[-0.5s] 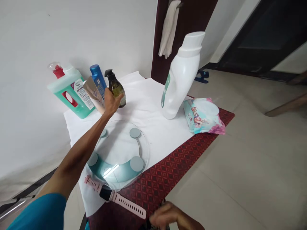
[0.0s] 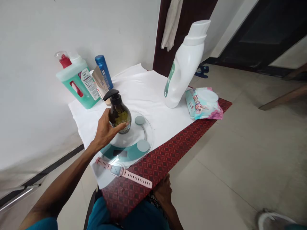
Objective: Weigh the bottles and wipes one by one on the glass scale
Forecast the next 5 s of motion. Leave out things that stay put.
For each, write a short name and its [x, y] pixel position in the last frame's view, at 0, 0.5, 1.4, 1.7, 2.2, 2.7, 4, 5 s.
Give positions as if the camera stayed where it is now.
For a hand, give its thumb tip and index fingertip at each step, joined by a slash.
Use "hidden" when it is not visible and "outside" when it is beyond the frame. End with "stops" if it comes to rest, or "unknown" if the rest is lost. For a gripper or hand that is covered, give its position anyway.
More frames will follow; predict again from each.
dark green pump bottle: [119, 115] [118, 118] [113, 89] [113, 83] stops
white detergent bottle with green label: [185, 66] [185, 66] [185, 66] [185, 66] [185, 66] [181, 73] [126, 102] [110, 100]
left hand: [127, 122]/[117, 114] [107, 122]/[102, 112] [94, 119]/[99, 121] [95, 118]/[100, 120] [95, 117]/[100, 120] [96, 118]/[99, 120] [95, 118]/[100, 121] [106, 115]/[109, 129]
right hand: [151, 178]/[162, 172] [182, 184]/[183, 195] [107, 76]/[113, 75] [107, 74]/[112, 73] [108, 79]/[116, 71] [175, 73]/[185, 74] [111, 107]/[123, 121] [165, 136]/[158, 142]

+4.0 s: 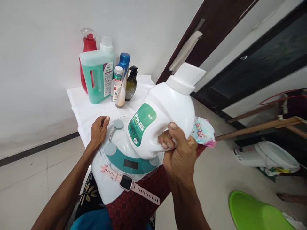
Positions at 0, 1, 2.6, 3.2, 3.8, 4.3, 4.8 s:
white detergent bottle with green label: [163, 115] [149, 108] [105, 85] stops
blue and pink wet wipes pack: [203, 132] [203, 132] [205, 127] [188, 137] [139, 140] [141, 142] [141, 139]
left hand: [108, 117]/[108, 121] [158, 128]/[147, 142] [99, 113]/[98, 118] [95, 112]/[94, 115] stops
right hand: [168, 122]/[172, 139] [187, 158]/[170, 159] [195, 130]/[219, 133] [181, 142]/[191, 142] [132, 144]/[152, 133] [125, 146]/[146, 125] [141, 138]/[149, 133]

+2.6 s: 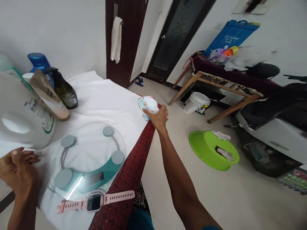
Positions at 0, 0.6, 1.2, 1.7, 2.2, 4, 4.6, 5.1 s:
white detergent bottle with green label: [22, 115] [22, 115] [22, 115] [22, 115] [22, 115] outside [16, 138] [73, 131]
blue and pink wet wipes pack: [149, 106] [132, 125] [83, 150] [82, 152] [87, 149] [79, 97] stops
left hand: [24, 148]/[28, 153] [21, 149]/[24, 152] [23, 147]/[24, 153] [20, 152]/[24, 155] [23, 151]/[26, 153] outside outside/[5, 189] [79, 153]/[78, 165]
right hand: [143, 111]/[159, 106] [131, 131]/[140, 126] [83, 161]/[100, 137] [74, 170]/[92, 133] [91, 149]/[101, 138] [129, 143]/[138, 151] stops

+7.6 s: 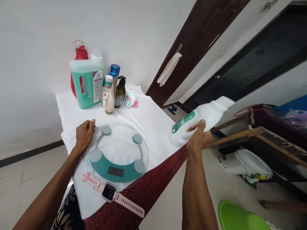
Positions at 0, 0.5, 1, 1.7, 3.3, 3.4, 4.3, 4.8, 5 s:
beige lotion tube: [111, 98] [111, 98] [118, 107] [134, 129] [174, 108] stops
blue and pink wet wipes pack: [130, 100] [130, 100] [130, 100] [130, 100] [130, 100] [130, 100] [122, 120] [115, 139] [114, 141]
right hand: [202, 120]/[199, 128] [106, 99]/[118, 95] unknown

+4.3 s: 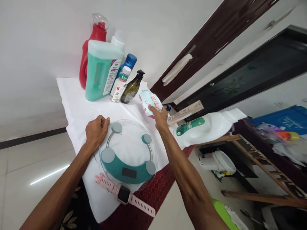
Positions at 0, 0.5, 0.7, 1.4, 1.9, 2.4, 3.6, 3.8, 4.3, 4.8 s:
dark green pump bottle: [131, 89] [131, 89] [131, 89] [131, 89] [131, 89] [132, 89] [145, 142] [144, 140] [147, 139] [181, 129]
blue and pink wet wipes pack: [138, 122] [133, 141] [133, 144] [155, 114] [162, 108] [162, 112] stops

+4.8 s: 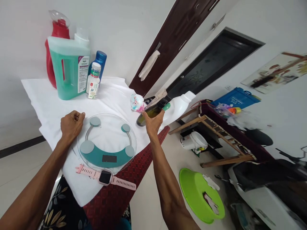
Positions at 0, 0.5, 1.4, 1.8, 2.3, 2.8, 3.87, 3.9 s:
small clear water bottle: [94, 81] [94, 81] [94, 83] [112, 94] [121, 123] [121, 124] [139, 103] [139, 103]
right hand: [143, 111]/[158, 106] [145, 108]/[160, 106] [88, 81]/[97, 80] [106, 93]/[113, 93] [116, 126]/[122, 120] [125, 131]/[135, 117] [133, 103]/[142, 100] [133, 103]/[142, 100]

